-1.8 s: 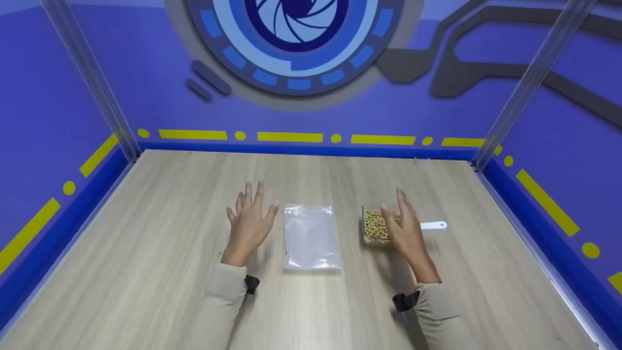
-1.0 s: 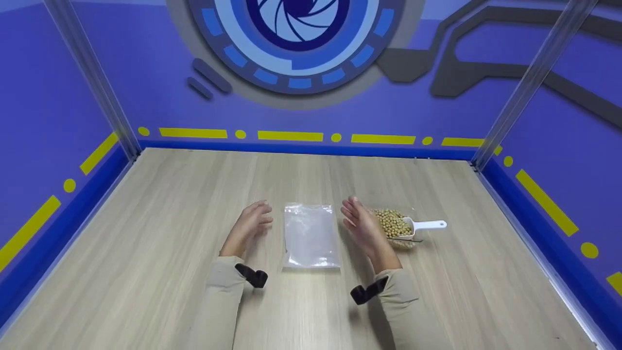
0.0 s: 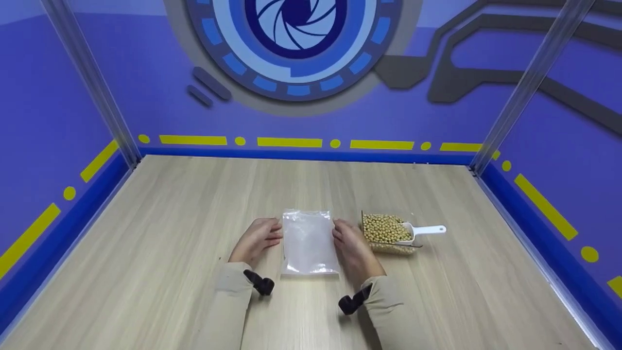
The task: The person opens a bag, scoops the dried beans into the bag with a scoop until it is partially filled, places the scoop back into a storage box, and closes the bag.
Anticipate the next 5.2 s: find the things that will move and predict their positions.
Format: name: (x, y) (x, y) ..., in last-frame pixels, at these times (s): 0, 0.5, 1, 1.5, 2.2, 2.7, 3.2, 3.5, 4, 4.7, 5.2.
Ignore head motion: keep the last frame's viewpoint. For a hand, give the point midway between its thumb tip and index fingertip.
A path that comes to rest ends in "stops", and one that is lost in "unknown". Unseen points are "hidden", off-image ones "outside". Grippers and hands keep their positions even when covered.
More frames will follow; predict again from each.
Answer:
clear plastic zip bag: (309, 243) (307, 244) (304, 248) (305, 247) (307, 246) (307, 247) (309, 254) (308, 255) stops
left hand: (282, 225) (287, 228) (289, 234) (289, 231) (295, 223) (298, 222) (304, 227) (306, 227) (307, 225) (307, 216) (324, 230)
right hand: (340, 225) (335, 233) (330, 236) (332, 234) (337, 232) (341, 230) (344, 219) (341, 224) (338, 231) (337, 234) (335, 235)

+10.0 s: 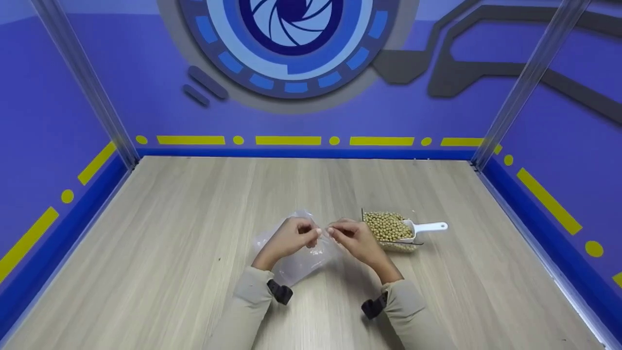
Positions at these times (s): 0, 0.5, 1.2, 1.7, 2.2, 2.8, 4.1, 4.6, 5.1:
clear plastic zip bag: (299, 255) (301, 255) (301, 256) (302, 257) (303, 258) (303, 258) (305, 254) (310, 248) (310, 247)
left hand: (323, 239) (321, 241) (320, 244) (318, 247) (319, 250) (320, 253) (323, 251) (322, 238) (323, 215)
right hand: (331, 234) (332, 233) (334, 232) (337, 230) (341, 229) (344, 226) (351, 224) stops

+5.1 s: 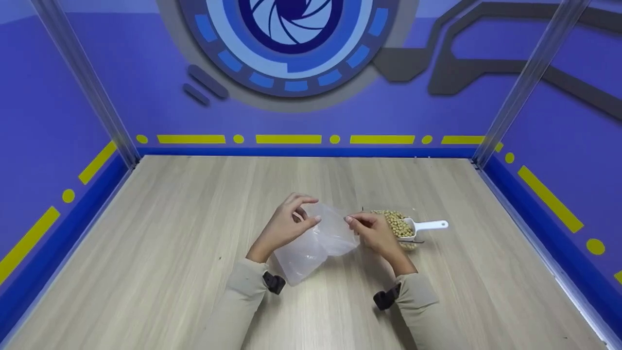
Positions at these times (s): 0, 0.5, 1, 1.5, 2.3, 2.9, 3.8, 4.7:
clear plastic zip bag: (310, 246) (310, 254) (309, 254) (310, 255) (308, 256) stops
left hand: (323, 213) (333, 221) (332, 227) (331, 229) (328, 230) stops
right hand: (350, 225) (345, 227) (348, 226) (347, 225) (347, 228) (359, 221) (411, 222) (420, 232)

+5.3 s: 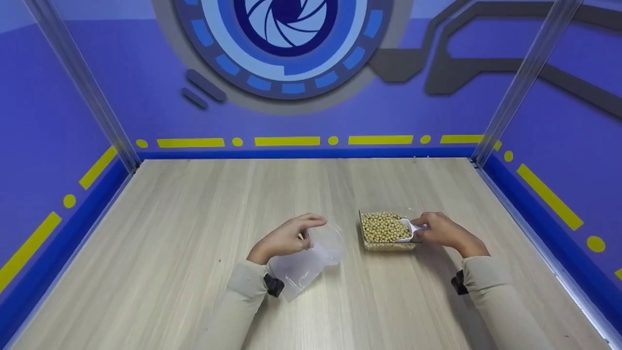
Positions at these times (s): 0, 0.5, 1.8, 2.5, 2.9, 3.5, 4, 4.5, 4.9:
white plastic scoop: (402, 228) (400, 230) (398, 228) (396, 227) (396, 227) (397, 228) (399, 226) (394, 222) (381, 222)
right hand: (416, 232) (415, 236) (413, 234) (413, 233) (413, 234) (413, 233) (416, 232) (411, 227) (399, 228)

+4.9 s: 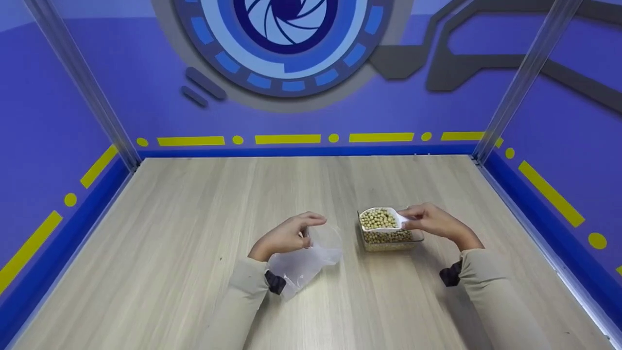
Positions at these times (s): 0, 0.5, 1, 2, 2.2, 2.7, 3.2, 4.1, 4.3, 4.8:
white plastic scoop: (382, 220) (366, 225) (354, 227) (351, 231) stops
right hand: (400, 226) (385, 229) (374, 229) (371, 231) stops

